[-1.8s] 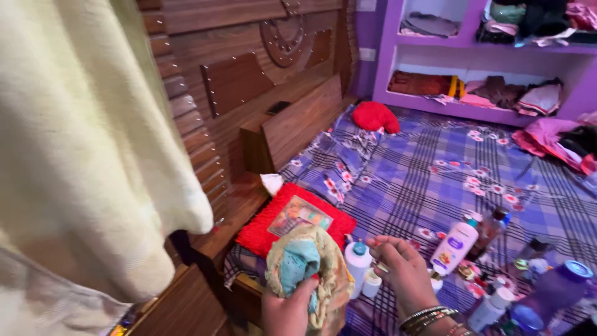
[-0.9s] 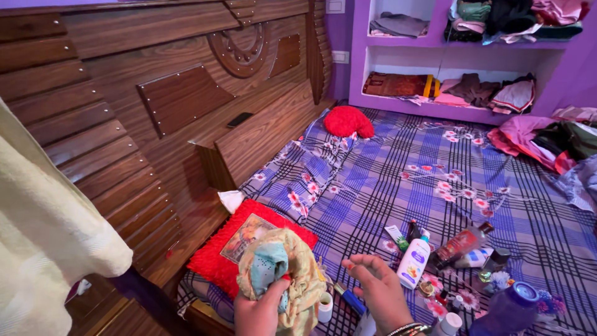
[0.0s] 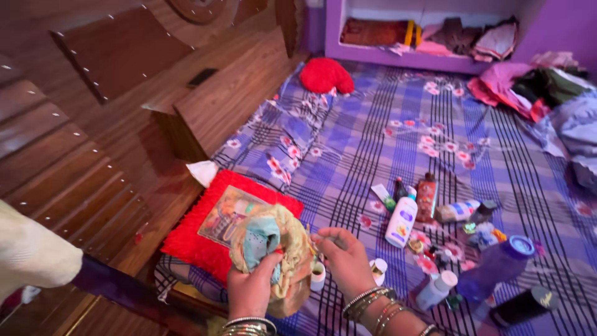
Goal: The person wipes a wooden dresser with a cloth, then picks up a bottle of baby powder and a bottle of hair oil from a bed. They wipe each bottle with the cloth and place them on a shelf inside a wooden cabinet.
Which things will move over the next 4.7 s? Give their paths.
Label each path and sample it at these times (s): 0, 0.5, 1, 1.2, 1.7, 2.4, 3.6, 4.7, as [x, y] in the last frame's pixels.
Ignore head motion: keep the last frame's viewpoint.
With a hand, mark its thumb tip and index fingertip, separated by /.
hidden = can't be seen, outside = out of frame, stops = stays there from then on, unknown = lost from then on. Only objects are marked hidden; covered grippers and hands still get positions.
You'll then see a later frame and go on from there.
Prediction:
yellow and teal cloth: [273, 252] [282, 246] [303, 250] [305, 253] [305, 257] [302, 260] [300, 205] [432, 125]
white Himalaya baby powder bottle with teal cap: [293, 275] [293, 275] hidden hidden hidden hidden [319, 246] [448, 280]
left hand: [279, 254]/[274, 241] [285, 252]/[272, 234] [312, 273]/[298, 232] [312, 276]/[299, 238] [306, 274]/[297, 242] [303, 270]/[294, 240] [305, 202]/[302, 185] [479, 122]/[451, 98]
right hand: [319, 241]/[318, 235] [319, 255]/[319, 249] [332, 264]/[333, 255] [335, 266]/[338, 259] [345, 277]/[346, 272] [335, 300]/[336, 296] [295, 265]/[316, 220] [397, 234]/[405, 174]

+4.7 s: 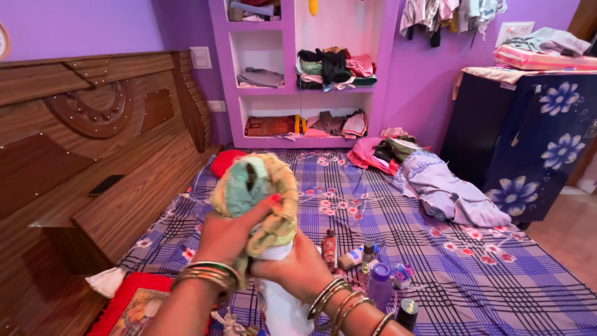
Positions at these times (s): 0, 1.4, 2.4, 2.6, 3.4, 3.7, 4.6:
yellow and teal cloth: [257, 203] [244, 221] [238, 204] [239, 204] [251, 205] [241, 206] [252, 195]
white Himalaya baby powder bottle with teal cap: [280, 289] [262, 266] [262, 249] [263, 251] [267, 246] [268, 240] [291, 209]
left hand: [272, 199]/[268, 187] [234, 213]/[242, 226] [233, 193]/[241, 200] [230, 189]/[243, 195] [242, 190]/[251, 197] [231, 200]/[243, 202] [261, 196]/[254, 183]
right hand: [252, 271]/[258, 233] [265, 254]/[264, 233] [264, 275]/[254, 249] [271, 270]/[257, 254] [256, 270]/[262, 216] [262, 269]/[262, 219] [287, 195]/[288, 198]

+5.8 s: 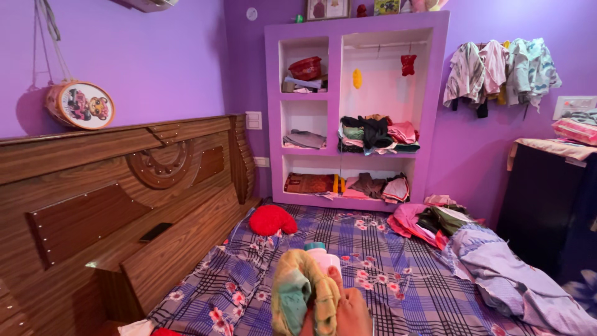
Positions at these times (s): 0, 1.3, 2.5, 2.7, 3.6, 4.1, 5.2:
yellow and teal cloth: [304, 294] [275, 290] [277, 247] [276, 252] [282, 261] [278, 259] [289, 317]
white Himalaya baby powder bottle with teal cap: [326, 275] [315, 296] [321, 300] [320, 304] [327, 304] [330, 307] [330, 283]
left hand: [302, 277]/[303, 267] [283, 276]/[285, 264] [279, 247]/[296, 247] [281, 255]/[294, 255] [290, 263]/[308, 259] [291, 265]/[301, 271] [289, 290]/[302, 281]
right hand: [336, 278]/[331, 312] [328, 280]/[333, 297] [318, 264]/[308, 285] [315, 261]/[319, 281] [328, 265]/[322, 286] [310, 278]/[320, 285] [318, 261]/[331, 254]

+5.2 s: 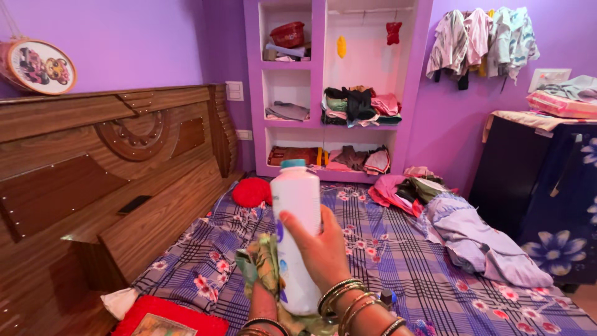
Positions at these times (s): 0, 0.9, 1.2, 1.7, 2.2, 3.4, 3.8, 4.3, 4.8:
yellow and teal cloth: [263, 275] [296, 319] [282, 324] [256, 247] [274, 270] [269, 272] [272, 279] [272, 289] [269, 283]
white Himalaya baby powder bottle with teal cap: [298, 239] [316, 239] [334, 260] [307, 298] [318, 326] [317, 311] [319, 322] [313, 328] [313, 329]
left hand: [263, 251]/[277, 243] [278, 280]/[284, 279] [265, 294]/[258, 297] [269, 242]/[262, 230] [294, 251]/[289, 242] [277, 244]/[289, 250] [276, 254]/[292, 260] [285, 275]/[290, 277] [286, 277]/[298, 281]
right hand: [286, 218]/[300, 213] [297, 253]/[323, 217] [317, 271]/[339, 246] [292, 319]/[306, 276] outside/[310, 293] [320, 314]/[310, 304] [323, 304]/[305, 310] [316, 296]/[323, 317] [302, 316]/[301, 319]

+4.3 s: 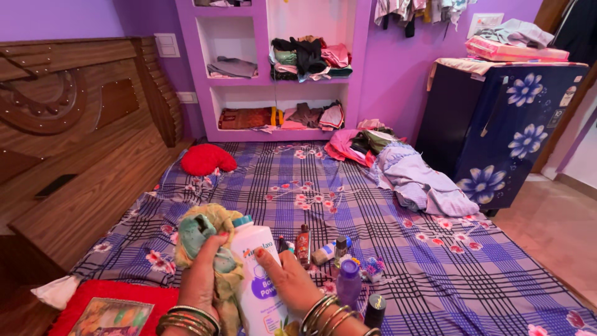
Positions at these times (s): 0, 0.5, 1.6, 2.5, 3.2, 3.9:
yellow and teal cloth: [210, 252] [205, 246] [213, 234] [217, 242] [230, 241] [235, 247]
white Himalaya baby powder bottle with teal cap: [258, 282] [255, 283] [254, 278] [260, 277] [264, 274] [271, 277]
left hand: [223, 236]/[231, 238] [222, 238]/[238, 240] [224, 242]/[248, 244] [233, 242]/[227, 218] [233, 255]/[235, 219] [237, 260]/[242, 230]
right hand: [258, 252]/[270, 271] [240, 273]/[245, 276] [257, 272]/[243, 277] [250, 281]/[249, 264] [242, 281]/[245, 258] [250, 273]/[270, 255]

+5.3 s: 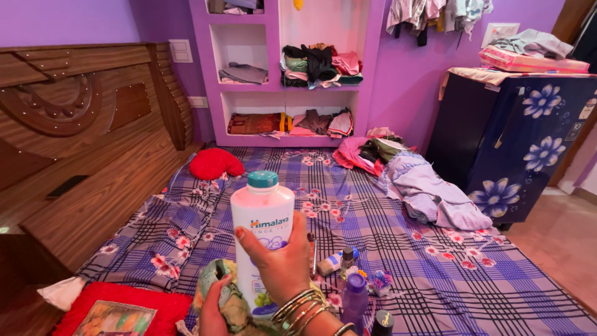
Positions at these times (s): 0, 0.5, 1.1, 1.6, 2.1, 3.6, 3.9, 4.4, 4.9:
yellow and teal cloth: [224, 297] [220, 309] [211, 308] [215, 314] [231, 314] outside outside outside hidden
white Himalaya baby powder bottle with teal cap: [264, 245] [249, 263] [248, 263] [270, 268] [277, 277] [209, 269] [152, 279] outside outside
left hand: [225, 289]/[232, 275] [239, 286]/[251, 278] [231, 289]/[241, 282] [220, 295]/[217, 291] [232, 300]/[220, 295] [176, 269]/[206, 257] [107, 281]/[152, 267] outside/[15, 312] unknown
right hand: [240, 232]/[270, 218] [228, 267]/[256, 235] [226, 294]/[253, 247] [247, 292]/[272, 254] [257, 298]/[281, 259] [203, 289]/[221, 251] [138, 305]/[169, 253] outside/[31, 295] outside

